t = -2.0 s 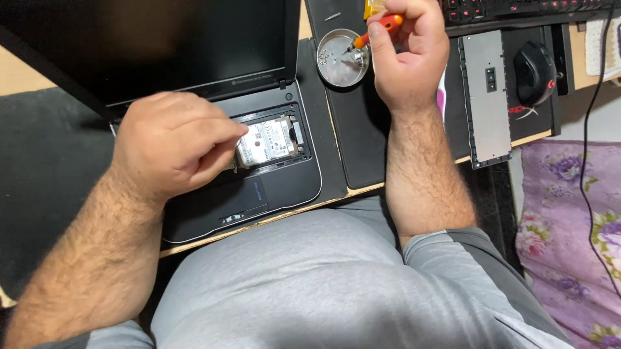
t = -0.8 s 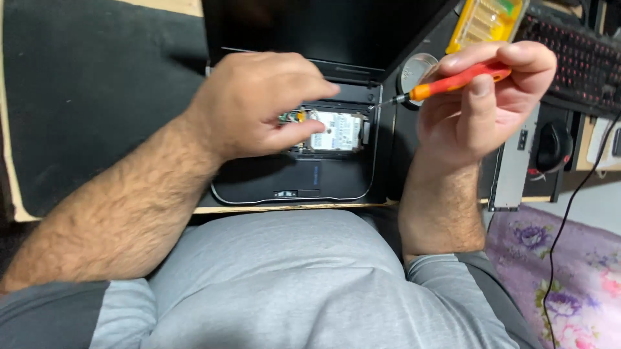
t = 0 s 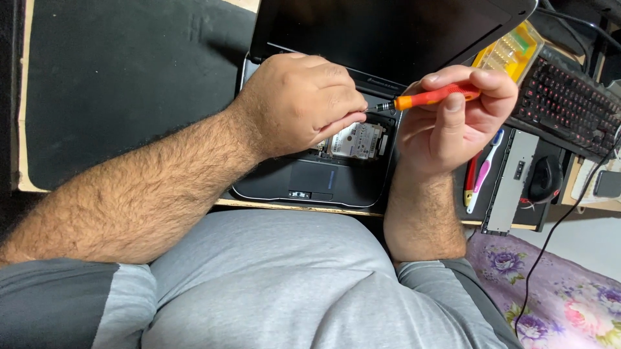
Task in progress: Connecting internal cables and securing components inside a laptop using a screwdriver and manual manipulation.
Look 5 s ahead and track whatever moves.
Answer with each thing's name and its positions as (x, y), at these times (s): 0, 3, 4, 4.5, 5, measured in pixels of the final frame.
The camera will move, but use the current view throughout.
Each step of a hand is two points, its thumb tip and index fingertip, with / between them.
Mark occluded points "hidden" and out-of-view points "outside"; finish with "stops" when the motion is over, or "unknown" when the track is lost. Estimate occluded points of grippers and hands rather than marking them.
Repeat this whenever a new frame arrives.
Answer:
orange and red screwdriver: (429, 98) (283, 76) (287, 77) (283, 82) (279, 82)
tiny metal screw: (367, 110) (233, 88) (256, 85) (254, 89) (232, 89)
left hand: (369, 110)/(357, 109) (251, 70)/(264, 71) (262, 93)/(261, 88) (258, 92)/(260, 92) (247, 76)/(263, 71)
right hand: (454, 97)/(477, 82) (303, 72)/(314, 58) (308, 75)/(320, 59) (303, 84)/(316, 69) (294, 84)/(305, 70)

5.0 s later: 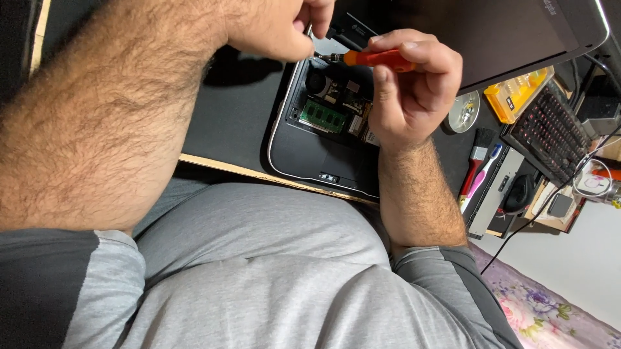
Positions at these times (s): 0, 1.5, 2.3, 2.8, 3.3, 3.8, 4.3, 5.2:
orange and red screwdriver: (371, 58) (350, 55) (349, 44) (341, 51) (350, 56) (351, 69) (582, 126) (515, 105)
left hand: (298, 42)/(315, 41) (324, 58)/(345, 57) (347, 62)/(341, 50) (324, 49)/(334, 39) (302, 31)/(304, 24) (308, 35)/(301, 25) (311, 35)/(297, 30) (295, 19)/(294, 3)
right hand: (385, 64)/(408, 52) (354, 64)/(379, 50) (365, 55)/(366, 25) (341, 51)/(361, 33) (337, 57)/(371, 44) (339, 66)/(374, 62) (608, 136)/(588, 128) unknown

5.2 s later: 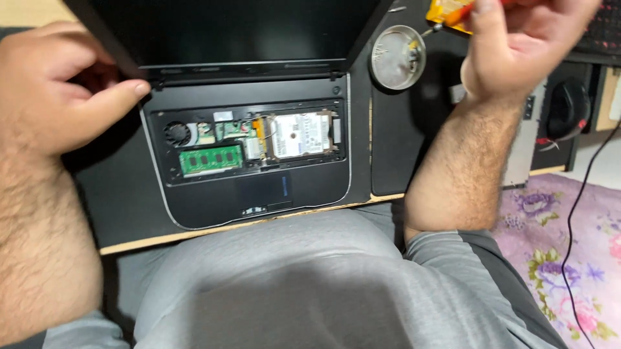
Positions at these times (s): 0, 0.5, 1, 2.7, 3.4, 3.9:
orange and red screwdriver: (441, 29) (421, 26) (413, 28) (456, 32) (335, 97) (328, 116)
left hand: (145, 81)/(133, 69) (95, 63)/(90, 66) (103, 62)/(93, 68) (171, 114)/(157, 108) (287, 132)/(284, 123) (290, 134)/(278, 129)

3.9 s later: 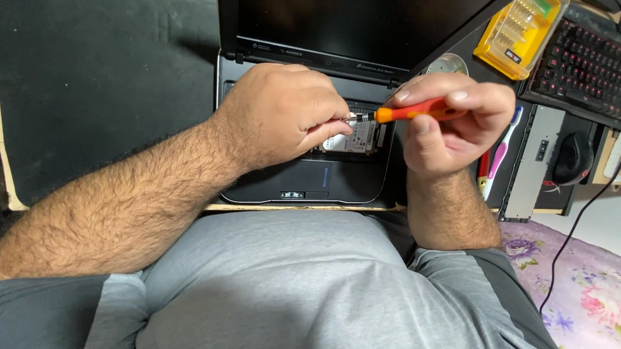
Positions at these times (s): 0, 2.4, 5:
orange and red screwdriver: (408, 112) (409, 164) (412, 170)
tiny metal screw: (348, 118) (392, 156) hidden
left hand: (352, 126)/(340, 120) (170, 106)/(171, 86) unknown
right hand: (423, 118)/(457, 103) (400, 174)/(416, 168) (394, 181)/(415, 177)

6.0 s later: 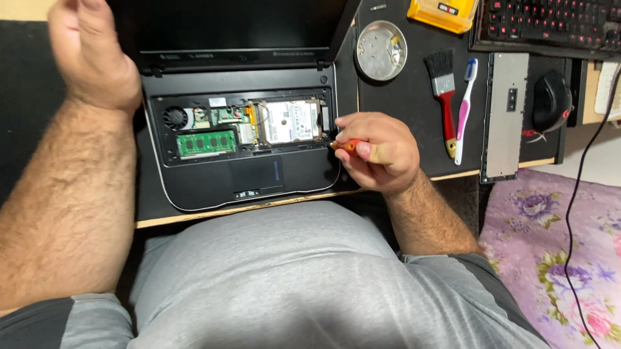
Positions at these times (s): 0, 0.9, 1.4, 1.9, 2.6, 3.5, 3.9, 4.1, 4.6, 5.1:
orange and red screwdriver: (350, 146) (434, 88) (406, 17) (406, 24) (403, 29) (397, 41) (402, 41) (405, 39) (349, 72) (275, 97)
tiny metal screw: hidden hidden hidden hidden hidden hidden hidden hidden (294, 98) (233, 124)
left hand: outside/(119, 9) outside (57, 35)/(80, 50) (135, 121)/(144, 94) (243, 105)/(229, 105) (243, 112)/(233, 111) (244, 112)/(233, 111) (246, 113)/(235, 112) (248, 121)/(243, 111) (256, 138)/(261, 118)
right hand: (339, 151)/(353, 149) (447, 91)/(491, 79) (422, 0)/outside (402, 15)/(410, 19) (404, 17)/(418, 3) (400, 30)/(412, 18) (401, 29)/(413, 18) (405, 27)/(418, 15) (366, 62)/(391, 44) (290, 88)/(304, 65)

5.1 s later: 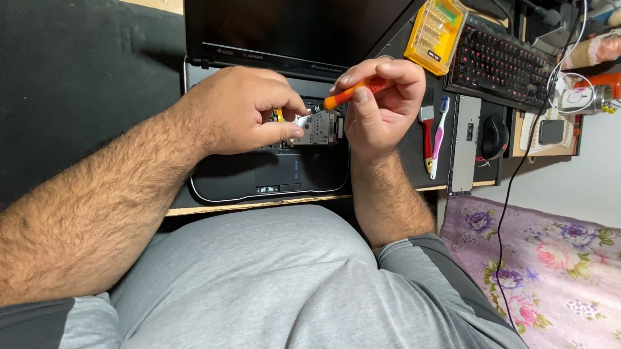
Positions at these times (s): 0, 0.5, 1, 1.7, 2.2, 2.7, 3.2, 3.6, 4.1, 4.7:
tiny metal screw: (303, 114) (299, 113) (298, 114) (302, 98) (300, 93) (298, 91) stops
left hand: (301, 133)/(304, 116) (294, 115)/(298, 118) (293, 117)/(295, 118) (302, 99)/(302, 97) (299, 95)/(299, 93) (298, 93)/(299, 86) (290, 89)/(297, 82) (294, 92)/(294, 85) (297, 89)/(294, 81) (295, 91)/(293, 87)
right hand: (362, 89)/(380, 73) (357, 90)/(376, 73) (354, 90)/(373, 73) (364, 94)/(386, 78) (368, 95)/(391, 80) (367, 94)/(390, 80) (369, 96)/(391, 82) (368, 99)/(391, 86) (367, 108)/(396, 96) (367, 108)/(395, 97)

